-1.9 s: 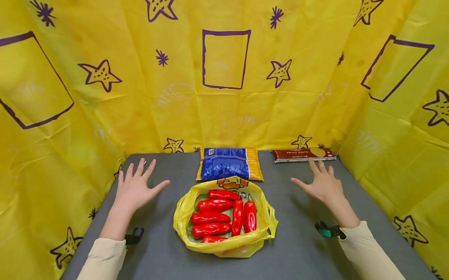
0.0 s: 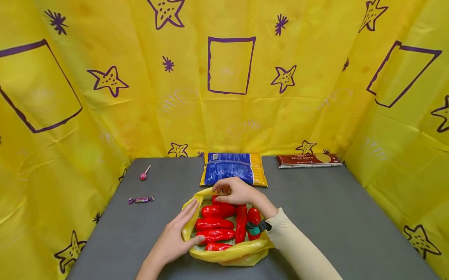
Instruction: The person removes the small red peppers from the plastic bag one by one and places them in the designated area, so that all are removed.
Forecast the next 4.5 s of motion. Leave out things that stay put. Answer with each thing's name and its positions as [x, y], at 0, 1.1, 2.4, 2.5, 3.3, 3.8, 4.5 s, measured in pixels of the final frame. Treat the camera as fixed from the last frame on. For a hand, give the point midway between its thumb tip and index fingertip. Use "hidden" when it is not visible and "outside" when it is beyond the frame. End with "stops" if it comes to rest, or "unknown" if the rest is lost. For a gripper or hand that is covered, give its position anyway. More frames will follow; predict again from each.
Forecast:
small red pepper: [220, 200] [224, 199] [229, 201] [229, 201] [236, 197] [246, 189] [272, 185]
right hand: [212, 198] [215, 201] [214, 203] [214, 203] [221, 197] [233, 184] [269, 173]

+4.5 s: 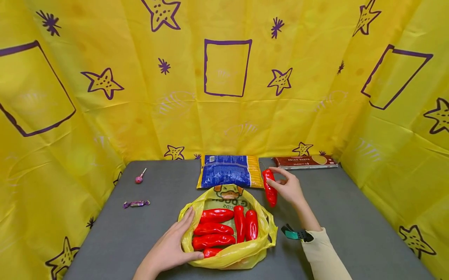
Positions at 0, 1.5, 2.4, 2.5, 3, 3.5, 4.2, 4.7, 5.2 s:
right hand: [266, 175] [273, 179] [277, 173] [274, 172] [252, 176] [226, 186] [205, 199] [202, 214] [199, 218]

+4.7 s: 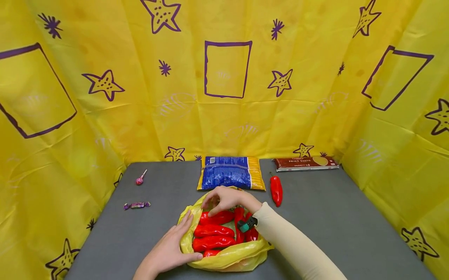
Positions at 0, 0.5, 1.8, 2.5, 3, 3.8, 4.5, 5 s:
small red pepper: [217, 218] [217, 218] [217, 219] [220, 214] [220, 217] [238, 203] [252, 195] [271, 190]
right hand: [203, 215] [200, 219] [197, 221] [198, 218] [200, 220] [220, 200] [240, 187] [263, 179]

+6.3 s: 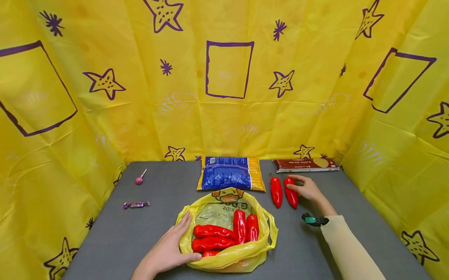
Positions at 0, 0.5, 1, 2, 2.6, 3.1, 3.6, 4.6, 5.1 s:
right hand: [287, 182] [287, 180] [291, 177] [271, 176] [241, 184] [220, 186] [202, 198] [198, 231] [198, 233]

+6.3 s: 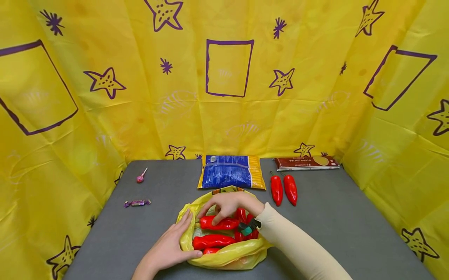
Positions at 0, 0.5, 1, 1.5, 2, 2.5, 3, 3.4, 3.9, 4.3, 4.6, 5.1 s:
small red pepper: [220, 223] [226, 215] [234, 204] [245, 198] [263, 197] [286, 195] [305, 193] [309, 191] [305, 188] stops
right hand: [202, 224] [210, 214] [219, 198] [234, 188] [255, 186] [281, 185] [299, 182] [304, 181] [301, 180] [302, 178] stops

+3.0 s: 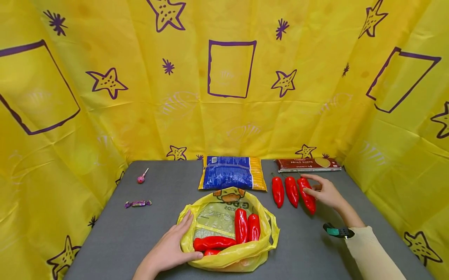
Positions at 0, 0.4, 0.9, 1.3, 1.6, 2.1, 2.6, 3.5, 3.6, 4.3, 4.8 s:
right hand: [301, 184] [306, 183] [303, 181] [303, 180] [303, 181] [306, 179] [291, 177] [252, 189] [249, 189] [222, 180] [202, 197]

